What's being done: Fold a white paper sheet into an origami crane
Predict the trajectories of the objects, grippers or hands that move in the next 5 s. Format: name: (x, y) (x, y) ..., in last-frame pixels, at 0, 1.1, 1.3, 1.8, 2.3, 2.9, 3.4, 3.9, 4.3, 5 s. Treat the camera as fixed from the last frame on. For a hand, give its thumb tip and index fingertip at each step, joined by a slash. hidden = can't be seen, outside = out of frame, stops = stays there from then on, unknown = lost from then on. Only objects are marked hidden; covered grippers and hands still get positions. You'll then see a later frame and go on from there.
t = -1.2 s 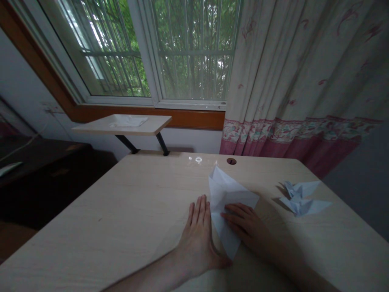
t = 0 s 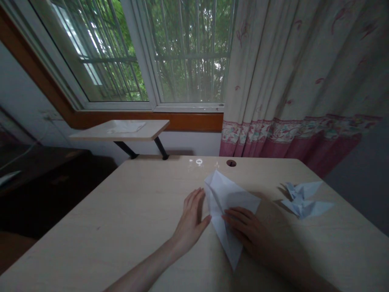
white origami paper sheet: (228, 211) (225, 207) (223, 206) (221, 205) (220, 201) (222, 199) (223, 195) (222, 194) stops
left hand: (208, 214)/(206, 191) (214, 230)/(223, 219) (216, 230)/(219, 227) (220, 236)/(223, 234) (218, 228)/(218, 215) (220, 234)/(222, 231) (214, 224)/(219, 223) (209, 221)/(214, 220) (206, 222)/(213, 216) (207, 222)/(214, 214)
right hand: (234, 229)/(221, 218) (235, 226)/(225, 213) (235, 225)/(225, 212) (235, 224)/(226, 211) (234, 232)/(225, 214) (237, 225)/(227, 218) (244, 225)/(229, 219) (248, 227)/(229, 220) (242, 219)/(235, 218) (242, 217)/(238, 220)

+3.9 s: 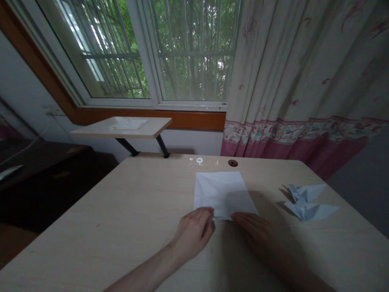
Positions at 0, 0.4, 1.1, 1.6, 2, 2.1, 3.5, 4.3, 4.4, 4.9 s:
white origami paper sheet: (223, 195) (221, 194) (221, 195) (221, 196) (221, 196) (221, 197) (223, 199) (224, 204) stops
left hand: (209, 221)/(215, 220) (207, 222)/(214, 217) (208, 222)/(215, 214) (213, 219)/(216, 218) (210, 219)/(214, 218) (210, 220)/(214, 218) (213, 217)/(215, 216) (214, 222)/(220, 218) (208, 214)/(214, 209) (200, 206)/(204, 197)
right hand: (249, 228)/(230, 220) (243, 220)/(236, 219) (244, 218)/(239, 221) (241, 224)/(234, 225) (254, 215)/(241, 210) (253, 213)/(242, 210) (249, 208)/(249, 214) (250, 205)/(247, 202) (250, 205)/(247, 202) (248, 207)/(248, 200)

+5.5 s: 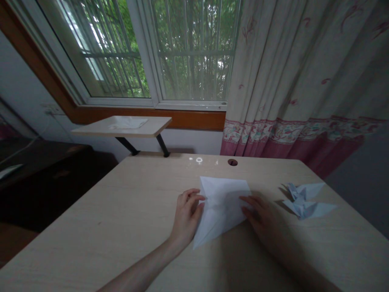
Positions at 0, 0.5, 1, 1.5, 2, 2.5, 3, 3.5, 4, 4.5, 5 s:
left hand: (201, 204)/(206, 201) (211, 224)/(222, 223) (218, 239)/(227, 234) (219, 244)/(228, 231) (219, 235)/(227, 220) (220, 238)/(227, 223) (220, 233)/(227, 221) (219, 232)/(227, 221) stops
right hand: (247, 208)/(241, 200) (241, 212)/(238, 199) (244, 207)/(248, 191) (242, 211)/(242, 194) (243, 213)/(239, 198) (241, 215)/(241, 219) (242, 213)/(242, 219) (239, 220)/(240, 226) (237, 232)/(240, 237) (237, 246)/(243, 249) (238, 260)/(242, 260)

